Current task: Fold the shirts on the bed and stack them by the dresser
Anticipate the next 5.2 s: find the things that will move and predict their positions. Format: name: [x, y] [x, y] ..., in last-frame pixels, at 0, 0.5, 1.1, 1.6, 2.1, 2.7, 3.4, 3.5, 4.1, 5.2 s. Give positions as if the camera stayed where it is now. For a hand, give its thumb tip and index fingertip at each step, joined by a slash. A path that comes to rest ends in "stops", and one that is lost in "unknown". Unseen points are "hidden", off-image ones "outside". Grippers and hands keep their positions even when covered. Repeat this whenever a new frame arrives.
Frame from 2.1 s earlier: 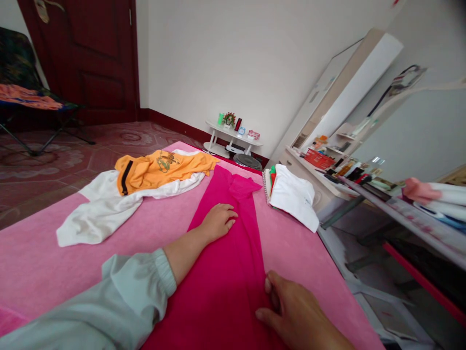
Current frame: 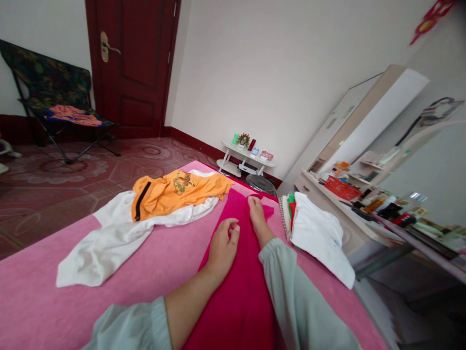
magenta T-shirt: [242, 272] [237, 278] [247, 295] [250, 304] [242, 276] [250, 290] [251, 297] [251, 289] [242, 272] [238, 256]
left hand: [237, 228]/[240, 223] [230, 229]/[234, 222] [234, 242]/[241, 241] [242, 254]/[248, 247] [231, 236]/[238, 234] [237, 247]/[244, 244] outside outside outside/[279, 334] [240, 344]/[256, 337]
right hand: [250, 200]/[249, 199] [239, 224]/[240, 214] outside outside [238, 233]/[238, 225] [305, 248]/[312, 237] [260, 229]/[260, 223] [258, 225]/[257, 219] [247, 204]/[245, 203] [246, 206]/[248, 202]

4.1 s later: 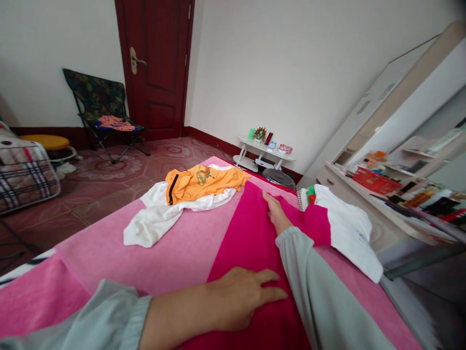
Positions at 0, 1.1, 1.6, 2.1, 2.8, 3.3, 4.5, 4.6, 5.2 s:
magenta T-shirt: [258, 251] [255, 238] [256, 246] [258, 240] [268, 242] [262, 240] [255, 290] [255, 290] [258, 293]
left hand: [260, 311]/[291, 300] [257, 302]/[270, 298] [240, 255]/[251, 238] [244, 258]/[252, 245] [246, 258]/[253, 244] [247, 258]/[253, 244] [228, 269]/[241, 265] [226, 285]/[233, 280] [193, 344]/[208, 323]
right hand: [263, 194]/[262, 194] [263, 197]/[264, 193] [272, 204]/[276, 197] [280, 207]/[285, 196] [276, 198]/[276, 195] [251, 185]/[253, 184] [266, 286]/[250, 271] [267, 293]/[250, 282] [250, 288]/[241, 271]

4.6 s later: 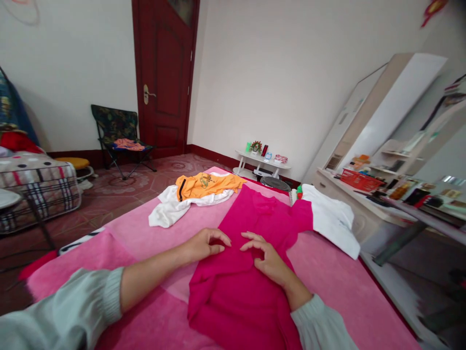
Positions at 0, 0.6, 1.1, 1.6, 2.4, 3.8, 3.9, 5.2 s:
magenta T-shirt: [246, 255] [248, 251] [248, 253] [248, 251] [251, 249] [260, 246] [264, 245] [245, 257]
left hand: [225, 248]/[230, 247] [203, 279]/[212, 270] [195, 269]/[200, 268] [172, 321]/[187, 314] [172, 322]/[171, 320] [252, 223]/[250, 214] stops
right hand: [257, 258]/[243, 249] [243, 252]/[235, 239] [247, 249]/[239, 247] [239, 313]/[225, 295] [223, 301]/[224, 303] [301, 221]/[300, 220] [303, 214]/[305, 212] [298, 308]/[289, 305]

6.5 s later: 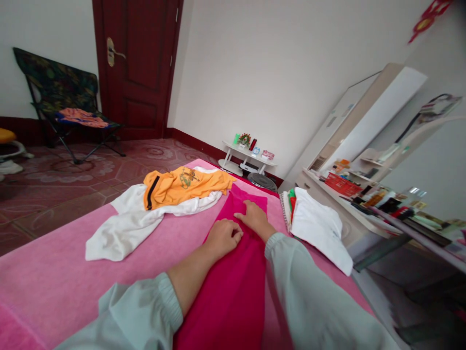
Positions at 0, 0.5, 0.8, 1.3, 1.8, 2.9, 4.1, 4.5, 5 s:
magenta T-shirt: [237, 264] [237, 264] [238, 257] [242, 256] [243, 254] [242, 252] [226, 253] [226, 242] [228, 243]
left hand: [239, 234]/[241, 236] [246, 234]/[239, 231] [231, 228]/[234, 217] [231, 231]/[235, 229] [232, 230]/[235, 229] [231, 228]/[234, 229] [226, 213]/[230, 210] [240, 192]/[238, 184] [242, 198]/[241, 196]
right hand: [238, 214]/[244, 205] [255, 191]/[252, 191] [257, 201]/[254, 197] [262, 205]/[258, 201] [247, 192]/[251, 192] [243, 199]/[246, 188] [239, 235]/[238, 223] stops

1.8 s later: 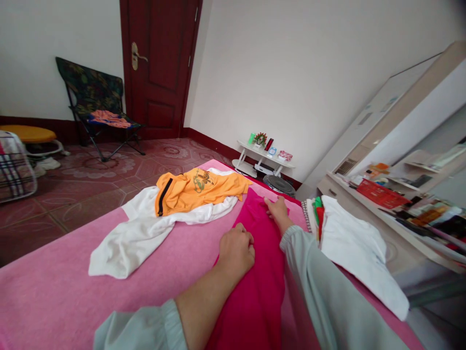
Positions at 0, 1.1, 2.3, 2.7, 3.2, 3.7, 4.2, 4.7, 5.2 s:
magenta T-shirt: [259, 270] [260, 270] [242, 272] [242, 257] [244, 258] [242, 257] [242, 256] [250, 260] [250, 260]
left hand: [250, 246]/[253, 244] [249, 243]/[252, 244] [243, 223]/[246, 220] [258, 199]/[255, 190] [260, 206]/[259, 202] [262, 198]/[254, 198] [255, 198]/[251, 197] [261, 212]/[265, 214] [273, 223]/[279, 220]
right hand: [266, 198]/[270, 199] [261, 208]/[266, 195] [258, 252]/[257, 237] stops

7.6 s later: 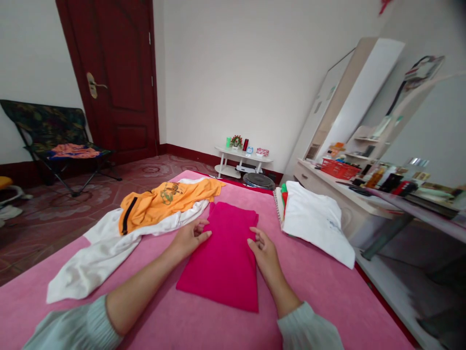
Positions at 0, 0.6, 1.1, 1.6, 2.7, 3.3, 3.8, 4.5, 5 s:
magenta T-shirt: [226, 253] [226, 252] [226, 272] [230, 271] [221, 272] [220, 273] [222, 273] [225, 261] [230, 214]
left hand: [212, 236]/[208, 229] [208, 278]/[210, 277] [215, 268]/[212, 270] [237, 286]/[245, 258] [201, 225]/[210, 220] [215, 217]/[209, 217] [212, 219]/[203, 221] [202, 306]/[201, 307] [229, 269]/[235, 255]
right hand: [249, 242]/[251, 232] [241, 291]/[234, 280] [245, 290]/[244, 299] [249, 240]/[248, 228] [228, 239]/[222, 231] [230, 238]/[225, 229] [231, 235]/[239, 223] [193, 233]/[205, 231] [244, 201]/[243, 204]

